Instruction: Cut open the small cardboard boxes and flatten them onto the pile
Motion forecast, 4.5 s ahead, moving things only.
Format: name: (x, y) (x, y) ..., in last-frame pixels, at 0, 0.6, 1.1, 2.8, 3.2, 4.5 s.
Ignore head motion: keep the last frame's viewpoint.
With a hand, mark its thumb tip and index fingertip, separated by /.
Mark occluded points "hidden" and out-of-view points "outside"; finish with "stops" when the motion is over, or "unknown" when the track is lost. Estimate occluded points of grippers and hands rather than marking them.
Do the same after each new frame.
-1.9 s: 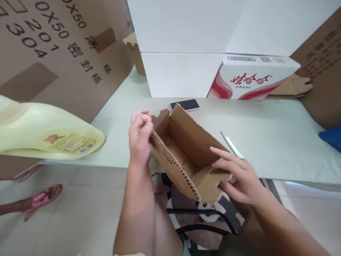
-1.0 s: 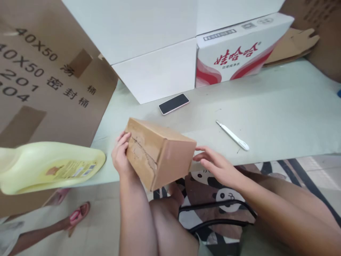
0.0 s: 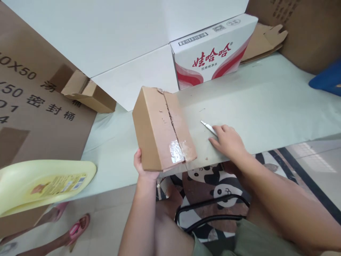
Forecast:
small brown cardboard box: (163, 129) (153, 130) (154, 131) (166, 133) (167, 132) (174, 128)
white utility knife: (212, 130) (196, 144) (194, 146) (213, 134) stops
left hand: (139, 148)/(149, 143) (139, 149)/(143, 143) (144, 149)/(141, 139) (152, 148)/(144, 144) (149, 145)/(151, 142) (155, 148)/(152, 143)
right hand: (211, 135)/(212, 130) (199, 145)/(193, 144) (196, 149)/(192, 147) (192, 151)/(189, 139) (191, 158)/(189, 132) (201, 140)/(201, 129)

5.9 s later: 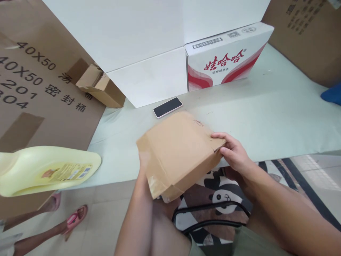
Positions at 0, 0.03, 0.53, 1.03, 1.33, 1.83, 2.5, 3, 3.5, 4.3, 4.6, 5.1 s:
small brown cardboard box: (178, 153) (178, 155) (195, 174) (185, 169) (178, 146) (188, 128) (304, 31) (271, 53) stops
small brown cardboard box: (101, 88) (101, 88) (101, 88) (101, 88) (101, 88) (101, 88) (101, 88) (101, 88) (119, 105) (172, 159) (174, 154) (179, 138)
right hand: (216, 146)/(209, 136) (217, 146)/(209, 135) (209, 151)/(208, 145) (221, 129)/(217, 133) (216, 137)/(209, 136) (220, 148)/(223, 153) (304, 82)/(312, 76) (155, 120)/(153, 117) unknown

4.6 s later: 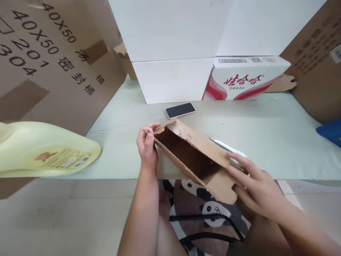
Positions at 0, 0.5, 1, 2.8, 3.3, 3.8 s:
small brown cardboard box: (194, 158) (201, 142) (194, 140) hidden (163, 125) (188, 127)
white utility knife: (228, 147) (228, 147) (228, 147) (219, 139) (212, 151) (237, 143)
left hand: (150, 132)/(153, 137) (150, 135)/(154, 139) (171, 137)/(155, 123) unknown
right hand: (238, 178)/(221, 168) (236, 155)/(230, 131) (221, 146)/(231, 126) (226, 143)/(221, 151) (218, 151)/(220, 163) (216, 157)/(211, 134)

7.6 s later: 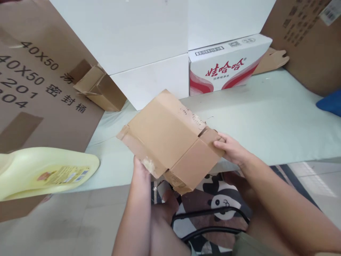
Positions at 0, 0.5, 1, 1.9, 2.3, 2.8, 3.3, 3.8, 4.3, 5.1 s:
small brown cardboard box: (170, 141) (227, 130) (311, 34) hidden hidden (278, 59) stops
small brown cardboard box: (101, 90) (101, 90) (101, 90) (100, 96) (140, 139) (174, 162) (158, 147) (165, 131) (153, 124) (152, 126)
white utility knife: (212, 137) (212, 137) (212, 137) (212, 137) (212, 137) (212, 137) (212, 137) (212, 137) (209, 136) (199, 142)
left hand: (139, 143)/(145, 145) (154, 141)/(156, 138) (157, 141)/(158, 142) (115, 148)/(120, 151) (78, 167)/(84, 163) (151, 143)/(140, 127) (128, 139)/(133, 133) (149, 152)/(156, 147) (142, 143)/(148, 133) (142, 145)/(146, 136)
right hand: (215, 140)/(206, 135) (262, 160)/(262, 163) (318, 63)/(325, 67) (101, 107)/(99, 104) (137, 150)/(144, 140) (198, 166)/(194, 151) (193, 162)/(180, 153) (213, 167)/(195, 159) (215, 140)/(213, 141) (209, 148)/(201, 142)

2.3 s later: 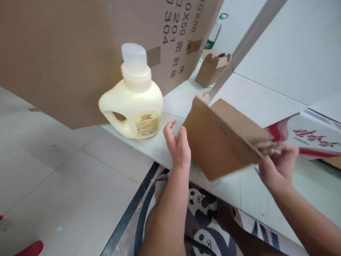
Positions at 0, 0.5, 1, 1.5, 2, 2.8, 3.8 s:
small brown cardboard box: (226, 139) (281, 191) (285, 169) (330, 169) (276, 143) (274, 144) (282, 159)
white utility knife: (265, 180) (265, 180) (265, 180) (265, 180) (266, 178) (280, 182) (275, 186)
left hand: (180, 125)/(177, 123) (261, 156)/(261, 134) (235, 135)/(229, 130) (247, 160)/(232, 155) (247, 148)/(234, 139) (245, 149)/(233, 141) (246, 149)/(236, 146)
right hand: (252, 154)/(272, 151) (305, 213)/(306, 195) (289, 202)/(258, 178) outside/(325, 208) (277, 187)/(271, 186) (297, 197)/(290, 185) (279, 190)/(274, 177)

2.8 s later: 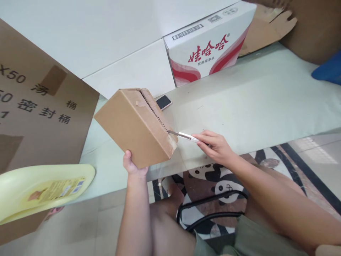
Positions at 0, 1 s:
small brown cardboard box: (136, 128) (162, 126)
white utility knife: (188, 137) (200, 135)
left hand: (127, 150)/(133, 139) (130, 147)/(143, 138)
right hand: (198, 142)/(188, 137) (196, 140)/(192, 130)

